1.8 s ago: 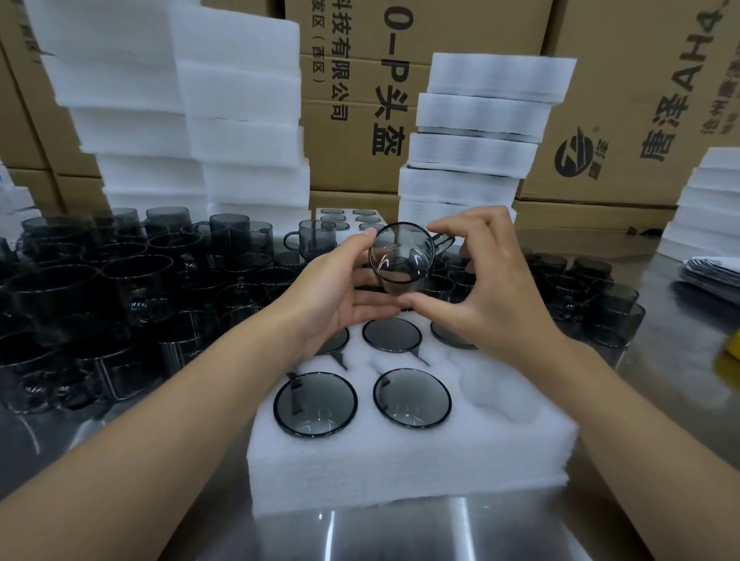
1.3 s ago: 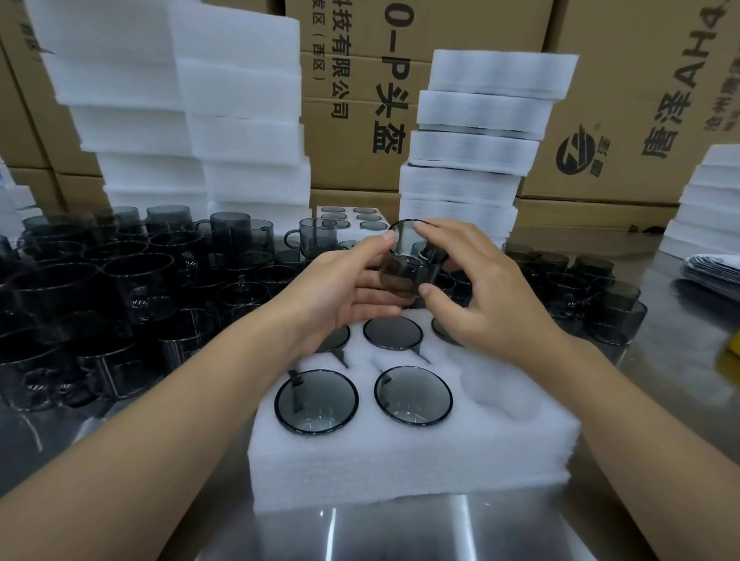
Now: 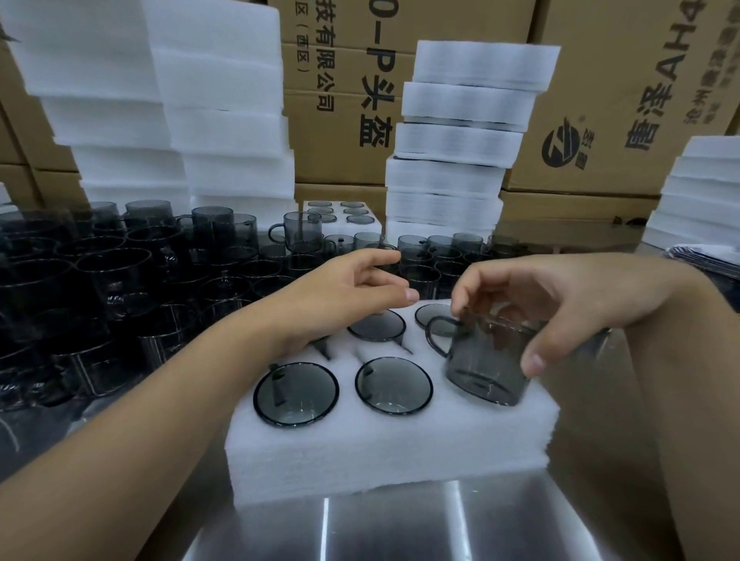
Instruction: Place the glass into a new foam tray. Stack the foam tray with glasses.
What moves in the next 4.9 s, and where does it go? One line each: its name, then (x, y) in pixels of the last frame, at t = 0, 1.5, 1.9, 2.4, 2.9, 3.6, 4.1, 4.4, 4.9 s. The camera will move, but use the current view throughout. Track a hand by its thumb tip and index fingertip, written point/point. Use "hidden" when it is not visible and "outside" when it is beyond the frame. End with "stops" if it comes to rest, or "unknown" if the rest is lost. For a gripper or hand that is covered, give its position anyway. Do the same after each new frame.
smoked glass cup: (490, 356) (487, 393) (478, 377) (480, 377) (534, 394) hidden hidden hidden hidden
white foam tray with six glasses: (391, 411) (391, 411) (391, 411) (393, 401) (435, 397) (351, 157) (328, 163) (335, 167) (335, 171)
left hand: (425, 300)/(407, 254) (374, 271)/(388, 273) (394, 291)/(397, 296) (393, 296)/(399, 298) (340, 222)/(355, 221) (309, 262)/(299, 238) (314, 267)/(302, 248) (317, 268)/(303, 248) (319, 273)/(306, 253)
right hand: (532, 379)/(457, 325) (366, 340)/(361, 292) (427, 308)/(411, 313) (531, 387)/(459, 377) (577, 380)/(544, 389) (351, 166)/(371, 142) (335, 171)/(342, 150) (345, 170)/(352, 153) (340, 174)/(346, 159)

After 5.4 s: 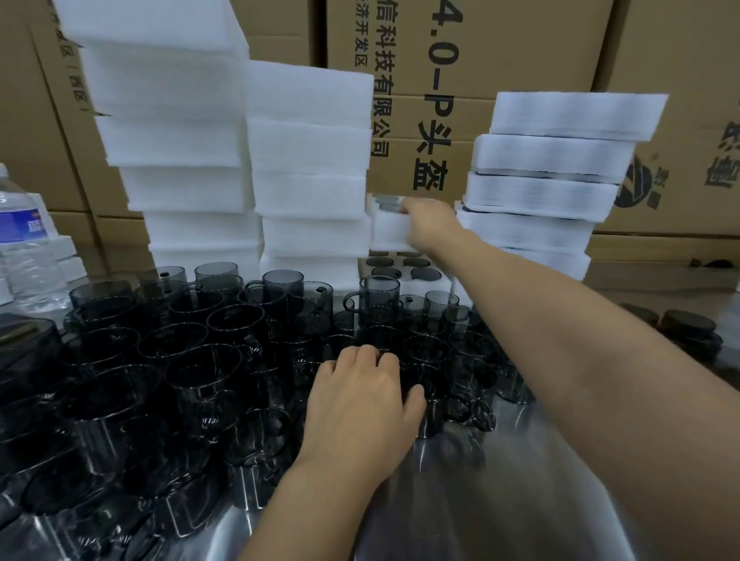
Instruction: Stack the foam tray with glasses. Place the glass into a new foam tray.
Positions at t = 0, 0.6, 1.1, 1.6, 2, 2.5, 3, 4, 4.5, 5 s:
white foam tray with six glasses: (399, 226) (395, 251) (405, 249) stops
white foam tray: (310, 95) (310, 95) (310, 95) (310, 95) (302, 88) (370, 38) (682, 377) outside outside (591, 558)
left hand: (422, 374)/(396, 350) (419, 375)/(397, 350) (426, 374)/(402, 343) (421, 376)/(398, 341) (420, 377)/(398, 344) (417, 373)/(396, 344) (415, 378)/(393, 356) (507, 465)/(529, 432) (547, 476)/(544, 432) (555, 495)/(552, 449)
right hand: (420, 226)/(405, 207) (414, 272)/(395, 235) (473, 227)/(459, 230) (348, 124)/(338, 43) (357, 120)/(351, 51) (396, 77)/(424, 56) (716, 442)/(646, 331) (510, 392)/(519, 420) (603, 456)/(560, 418) (656, 343)/(655, 318)

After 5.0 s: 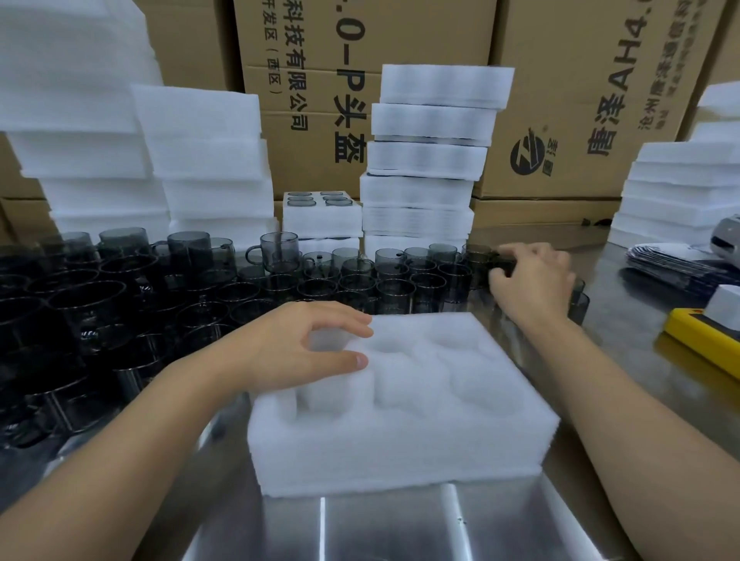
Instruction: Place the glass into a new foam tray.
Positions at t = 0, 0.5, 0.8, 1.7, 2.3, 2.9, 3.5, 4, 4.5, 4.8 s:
smoked glass cup: (576, 308) (525, 314) (491, 312) (417, 258) (363, 283) (347, 279) (302, 291) (298, 299) (283, 308) (283, 326)
left hand: (370, 360)/(382, 336) (371, 360)/(383, 339) (369, 361)/(382, 341) (372, 359)/(386, 331) (353, 289)/(354, 268) (344, 284)/(356, 276) (332, 254)/(345, 278) (325, 266)/(321, 290) (332, 301)/(318, 296) (336, 333)/(294, 319)
right hand: (493, 267)/(497, 249) (498, 301)/(517, 283) (448, 309)/(467, 287) (412, 240)/(437, 216) (357, 310)/(359, 239) (368, 315)/(345, 243) (328, 326)/(342, 253) (333, 321)/(333, 258) (354, 298)/(332, 266) (340, 324)/(321, 285)

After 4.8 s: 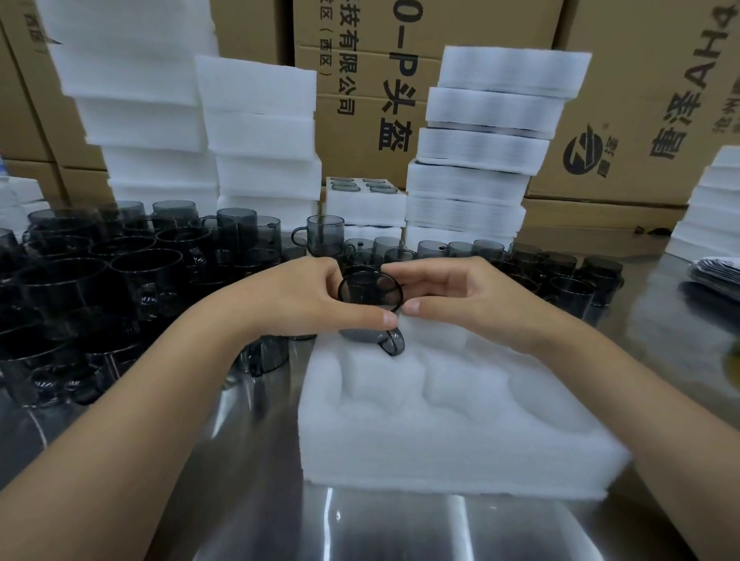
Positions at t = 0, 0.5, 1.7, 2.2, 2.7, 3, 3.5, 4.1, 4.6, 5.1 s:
smoked glass cup: (370, 307) (372, 311) (375, 328) (381, 327) (393, 328) stops
smoked glass cup: (570, 297) (570, 297) (570, 297) (570, 297) (570, 297) (570, 297) (579, 300) (451, 239) (439, 257) (446, 264)
left hand: (397, 321)/(344, 304) (388, 298)/(387, 301) (381, 340)/(380, 309) (363, 332)/(364, 319) (408, 296)/(398, 274) (436, 347)/(444, 300) (445, 346)/(448, 302) (414, 262)/(413, 233) (421, 305)/(405, 240) (417, 303)/(417, 241)
right hand: (397, 312)/(378, 270) (397, 312)/(370, 274) (380, 335)/(365, 317) (384, 332)/(373, 313) (410, 275)/(406, 290) (551, 254)/(535, 243) (597, 295)/(605, 304) (458, 257)/(473, 262) (433, 294)/(458, 207) (433, 300)/(450, 204)

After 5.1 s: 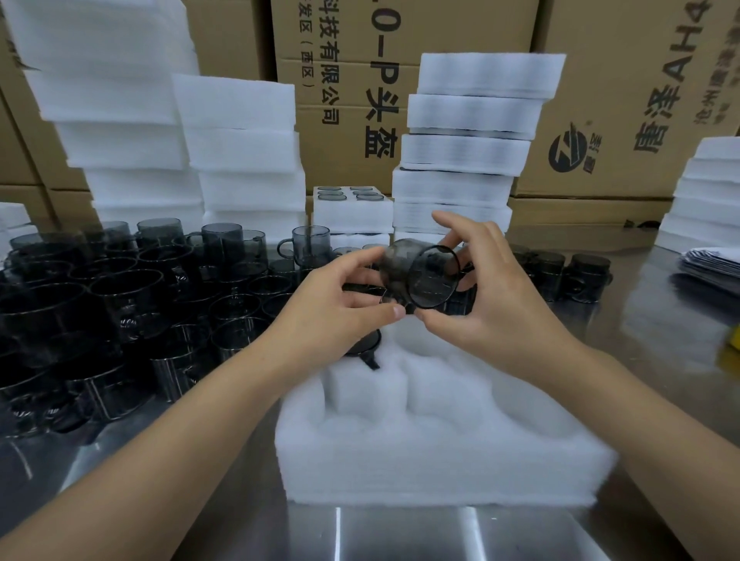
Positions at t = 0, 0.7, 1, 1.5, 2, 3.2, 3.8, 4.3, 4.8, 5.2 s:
smoked glass cup: (419, 274) (414, 269) (428, 273) (437, 294) (427, 321) (425, 334) stops
left hand: (400, 312)/(397, 249) (397, 297)/(408, 266) (380, 288)/(404, 267) (399, 298)/(408, 275) (399, 301)/(407, 288) (418, 330)/(415, 300) (424, 327)/(427, 299) (423, 344)/(437, 317) (426, 339)/(436, 325) (420, 341)/(427, 316)
right hand: (416, 308)/(426, 212) (416, 287)/(426, 218) (410, 287)/(426, 220) (429, 294)/(427, 239) (420, 334)/(395, 271) (413, 307)/(418, 325) (411, 323)/(421, 328) (410, 316)/(422, 330) (407, 319)/(427, 331) (561, 230)/(557, 233)

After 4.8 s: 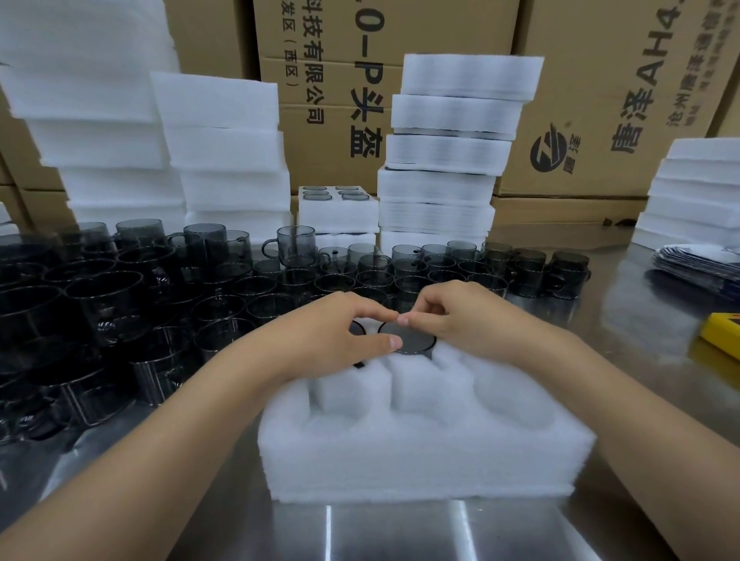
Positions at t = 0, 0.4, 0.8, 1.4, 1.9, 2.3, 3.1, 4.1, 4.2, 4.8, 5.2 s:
smoked glass cup: (567, 274) (567, 274) (567, 274) (567, 274) (555, 276) (567, 265) (560, 214) (391, 281) (385, 277) (373, 294) (385, 303)
left hand: (410, 337)/(420, 322) (405, 339)/(412, 314) (407, 338)/(413, 318) (404, 338)/(409, 314) (402, 337)/(409, 314) (406, 337)/(410, 318) (405, 337)/(408, 316) (406, 306)/(393, 254) (404, 307)/(401, 258) (388, 335)/(393, 269) (390, 336)/(400, 265)
right hand: (393, 317)/(412, 328) (542, 229)/(538, 232) (532, 263)/(526, 247) (538, 266)/(556, 256) (539, 255)/(548, 263) (565, 268)/(569, 256) (566, 214)/(570, 217) (423, 261)/(439, 281) (426, 261)/(437, 280) (396, 324)/(407, 258) (387, 342)/(379, 257)

